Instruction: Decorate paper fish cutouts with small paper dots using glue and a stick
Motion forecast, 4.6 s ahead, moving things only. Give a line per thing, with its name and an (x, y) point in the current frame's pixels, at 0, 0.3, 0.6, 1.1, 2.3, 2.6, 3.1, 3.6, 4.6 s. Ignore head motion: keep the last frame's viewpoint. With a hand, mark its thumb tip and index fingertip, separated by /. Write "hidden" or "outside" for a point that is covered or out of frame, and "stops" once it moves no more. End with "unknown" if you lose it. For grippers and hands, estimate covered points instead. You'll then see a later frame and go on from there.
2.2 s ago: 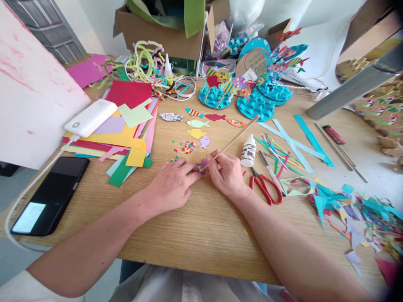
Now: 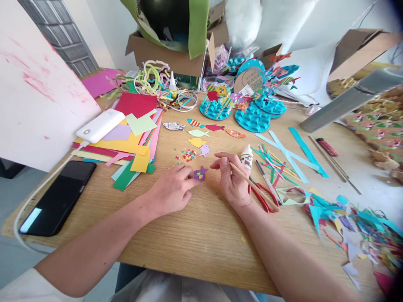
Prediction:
long wooden stick: (247, 180) (257, 176) (260, 172) (261, 171) (239, 164) (224, 163) (222, 163) (233, 163) (240, 163)
left hand: (186, 187)/(201, 183) (186, 190)/(201, 184) (186, 190)/(201, 185) (185, 190)/(201, 185) (188, 186)/(199, 183) (187, 187)/(196, 182) (186, 184)/(200, 175) (204, 204)/(210, 188) (197, 195)/(202, 192)
right hand: (223, 159)/(214, 157) (227, 157)/(218, 156) (227, 157)/(217, 154) (228, 156)/(217, 155) (218, 160)/(213, 167) (213, 162)/(211, 168) (211, 163)/(209, 169) (217, 160)/(213, 168) (220, 159)/(214, 169)

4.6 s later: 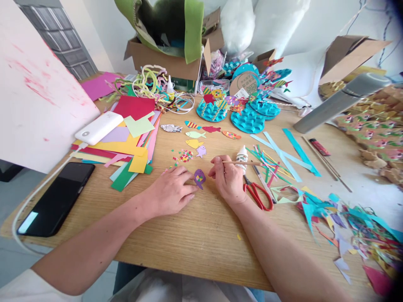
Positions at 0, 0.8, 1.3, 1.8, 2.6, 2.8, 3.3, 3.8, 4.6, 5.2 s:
long wooden stick: (235, 163) (231, 167) (235, 170) (246, 173) (252, 163) (251, 160) (240, 155) (230, 160) (233, 158) (245, 161)
left hand: (194, 195)/(199, 191) (193, 194)/(199, 191) (193, 193)/(197, 191) (194, 196)/(201, 187) (196, 196)/(201, 186) (197, 197)/(202, 186) (197, 197)/(203, 186) (197, 197)/(203, 183) (196, 192)/(203, 179) (197, 197)/(198, 190)
right hand: (216, 159)/(210, 169) (211, 161)/(207, 166) (215, 160)/(209, 162) (220, 159)/(212, 156) (220, 158)/(210, 162) (220, 158)/(211, 167) (214, 160)/(211, 175) (208, 165)/(210, 181) (210, 165)/(210, 180) (214, 160)/(208, 171)

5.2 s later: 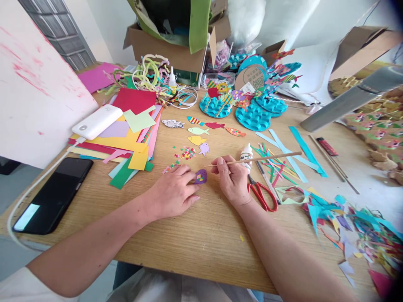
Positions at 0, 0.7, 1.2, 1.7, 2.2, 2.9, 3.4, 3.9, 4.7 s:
purple paper fish with dots: (200, 177) (202, 174) (201, 176) (202, 176) (201, 176) (201, 176) (200, 175) (200, 170) (193, 183)
long wooden stick: (252, 160) (246, 159) (245, 158) (239, 160) (235, 162) (235, 162) (243, 181) (248, 170) (247, 183)
left hand: (199, 196)/(200, 189) (196, 187)/(200, 180) (197, 190)/(200, 181) (197, 192)/(201, 182) (196, 192)/(200, 182) (196, 191)/(201, 181) (197, 189)/(201, 180) (196, 184)/(201, 177) (194, 176)/(192, 183)
right hand: (219, 159)/(212, 169) (215, 164)/(214, 178) (214, 162)/(213, 176) (210, 167)/(211, 181) (207, 168)/(213, 182) (209, 168)/(211, 180) (220, 157)/(212, 160) (209, 159)/(211, 160) (200, 170)/(204, 170)

